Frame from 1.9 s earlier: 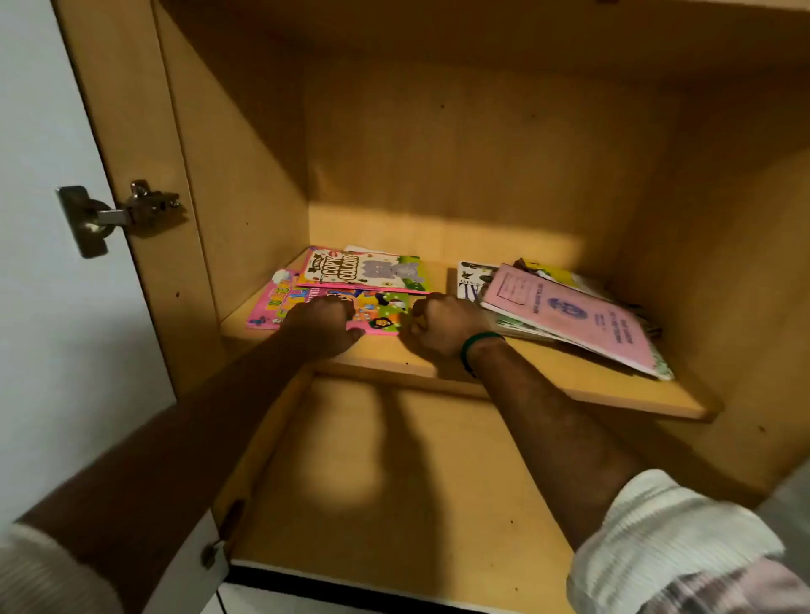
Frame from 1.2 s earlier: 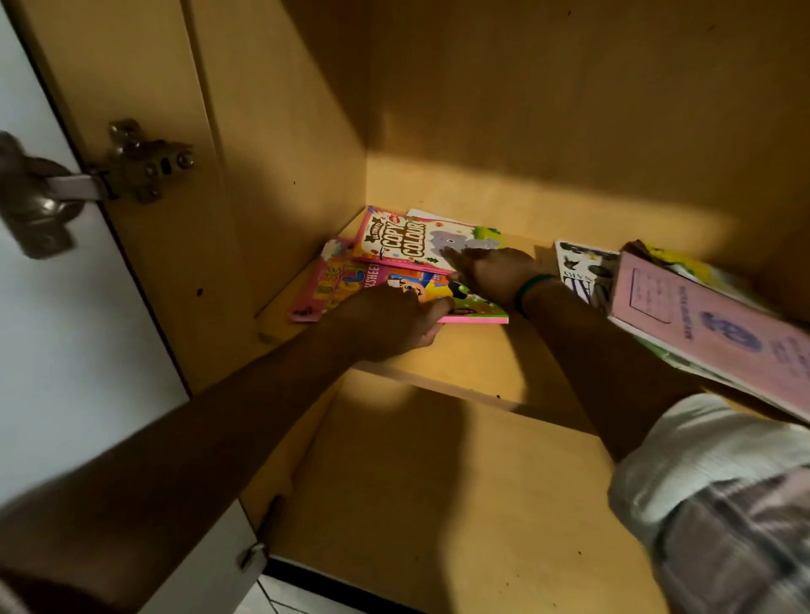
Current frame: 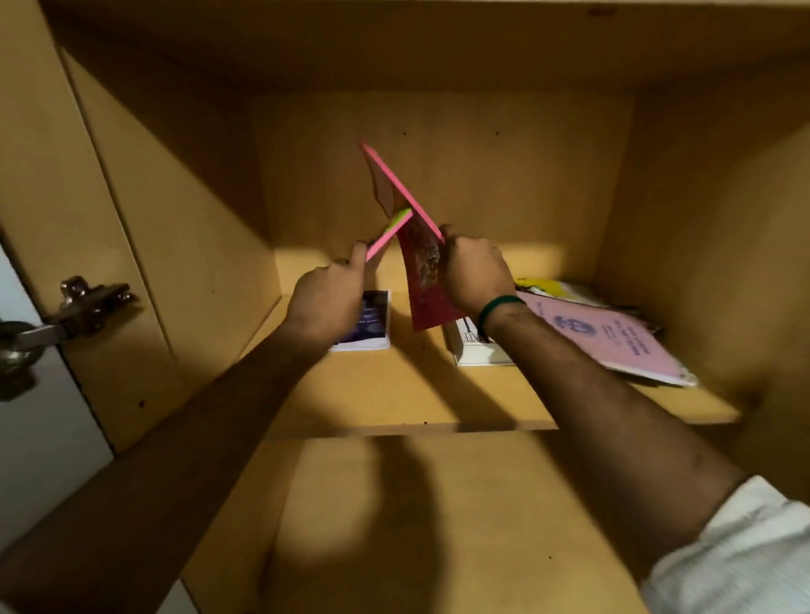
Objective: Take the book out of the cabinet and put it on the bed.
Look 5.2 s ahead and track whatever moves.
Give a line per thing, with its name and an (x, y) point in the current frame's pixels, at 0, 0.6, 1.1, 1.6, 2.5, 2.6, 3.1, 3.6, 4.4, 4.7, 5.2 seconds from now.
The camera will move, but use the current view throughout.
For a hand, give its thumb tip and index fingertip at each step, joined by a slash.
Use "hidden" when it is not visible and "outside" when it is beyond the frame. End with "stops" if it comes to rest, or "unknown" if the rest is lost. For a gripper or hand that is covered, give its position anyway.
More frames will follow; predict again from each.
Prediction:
pink English worksheets book: (383, 238) (733, 471) outside outside hidden hidden hidden hidden hidden hidden hidden
pink Copy Colour book: (418, 241) outside outside outside hidden hidden hidden hidden hidden hidden hidden
left hand: (365, 285)/(365, 249) (791, 535)/(768, 456) outside outside unknown
right hand: (451, 257)/(444, 246) outside outside outside unknown

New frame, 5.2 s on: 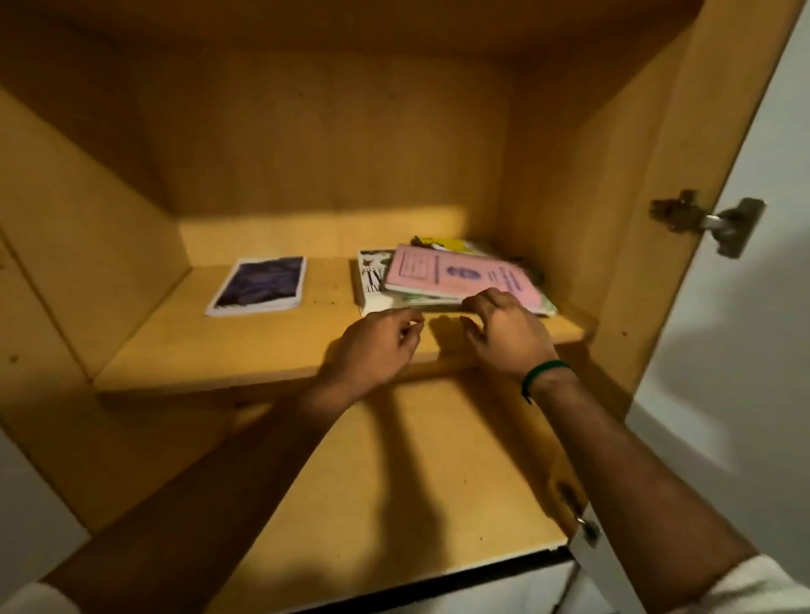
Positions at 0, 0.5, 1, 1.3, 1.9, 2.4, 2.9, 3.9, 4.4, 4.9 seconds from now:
pale pink notebook: (462, 275) (469, 271) (423, 238) (434, 245) (543, 309) outside hidden outside hidden hidden
green nursery rhymes book: (437, 300) (437, 300) (416, 244) (426, 251) (486, 302) outside outside outside hidden hidden
left hand: (416, 324)/(420, 318) (410, 303)/(395, 289) (418, 222)/(435, 241) (434, 232)/(443, 240) (507, 295)/(512, 280) outside outside outside unknown
right hand: (470, 320)/(467, 298) (461, 298)/(459, 272) (435, 259)/(437, 246) (439, 262)/(458, 255) (537, 423)/(549, 322) outside unknown

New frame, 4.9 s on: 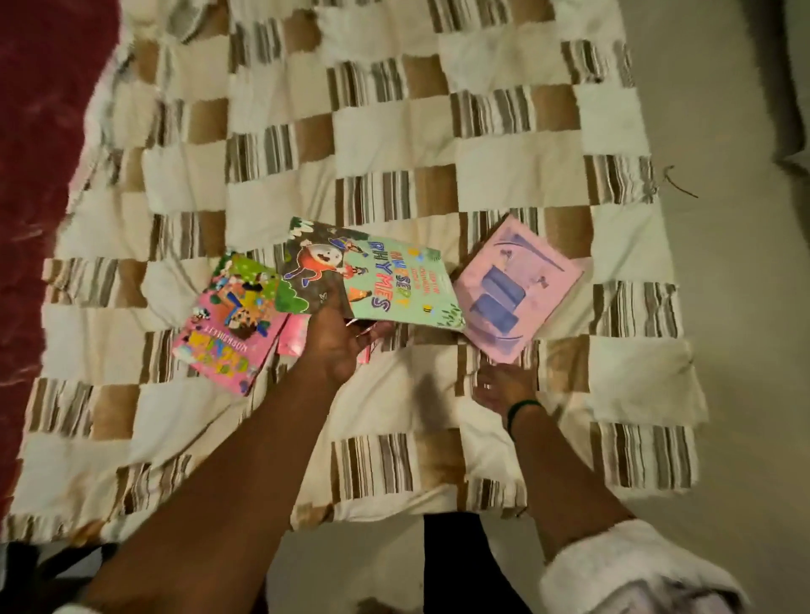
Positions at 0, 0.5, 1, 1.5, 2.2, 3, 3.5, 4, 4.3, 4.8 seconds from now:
green nursery rhymes book: (373, 275) (417, 263) (413, 194) stops
left hand: (340, 277)/(369, 288) (386, 222)/(388, 239) (344, 370)/(340, 344) outside unknown
right hand: (484, 358)/(482, 362) (469, 266)/(468, 247) (359, 338)/(366, 327) outside unknown

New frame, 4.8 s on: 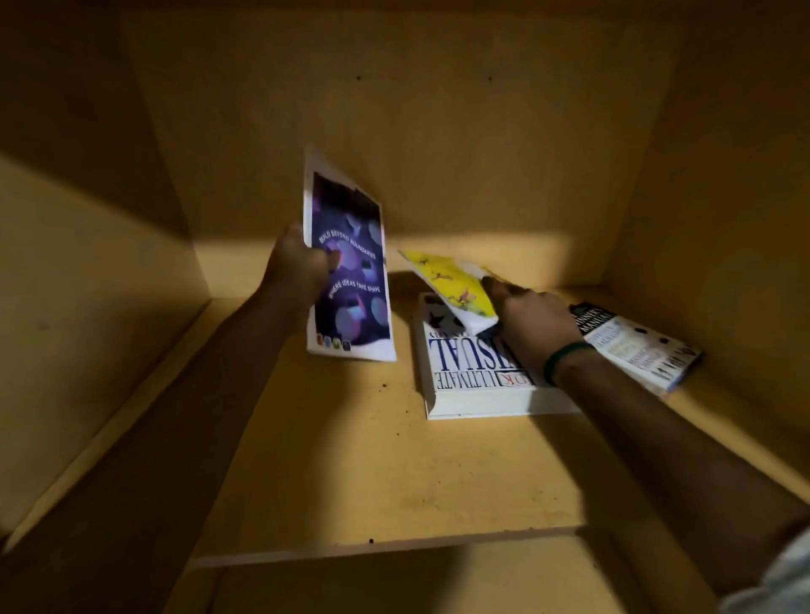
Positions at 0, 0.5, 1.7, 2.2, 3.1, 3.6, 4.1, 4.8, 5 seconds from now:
purple notebook with white border: (348, 263) (635, 401) hidden hidden hidden hidden hidden hidden hidden
yellow comic book: (458, 289) (763, 426) hidden hidden hidden hidden hidden hidden hidden
left hand: (340, 263)/(330, 239) (679, 353)/(722, 376) unknown
right hand: (496, 326)/(488, 279) outside unknown

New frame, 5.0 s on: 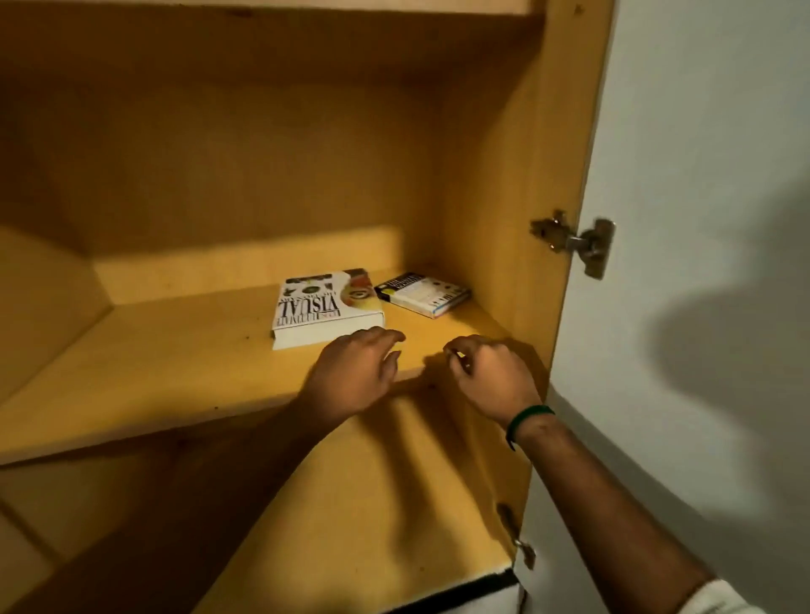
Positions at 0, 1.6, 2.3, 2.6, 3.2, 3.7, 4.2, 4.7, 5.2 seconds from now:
thick white visual dictionary: (327, 304) (306, 251) hidden hidden hidden outside hidden hidden hidden
Winners Manual paperback: (423, 292) (423, 292) hidden hidden hidden outside hidden hidden hidden
left hand: (397, 354)/(402, 338) (273, 251)/(293, 259) unknown
right hand: (453, 356)/(447, 351) (329, 247)/(336, 249) unknown

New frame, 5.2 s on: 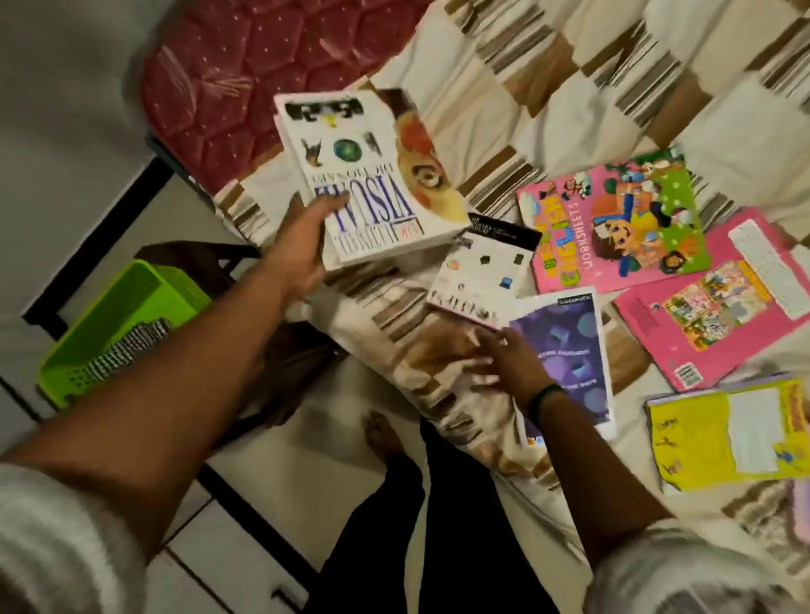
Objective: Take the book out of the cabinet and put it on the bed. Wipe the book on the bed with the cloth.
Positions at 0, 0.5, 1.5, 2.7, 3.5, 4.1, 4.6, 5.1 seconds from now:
thick white visual dictionary: (370, 175) (335, 180) (335, 180) (349, 179) (334, 168) (356, 207) (379, 208) (372, 205)
black and white checked cloth: (127, 351) (127, 351) (132, 370) (342, 149) (317, 91) (417, 176) (314, 182) (351, 230)
left hand: (359, 196)/(352, 189) (362, 359)/(360, 332) (107, 363)/(91, 356) (314, 195)/(304, 211) (302, 157)/(305, 174) (348, 264)/(335, 207) (345, 258)/(297, 219) (344, 260)/(293, 206)
right hand: (477, 336)/(473, 337) (424, 408)/(424, 411) (129, 354)/(144, 333) (323, 193)/(317, 150) (312, 114)/(317, 87) (409, 215)/(410, 175) (301, 228)/(287, 188) (344, 272)/(333, 235)

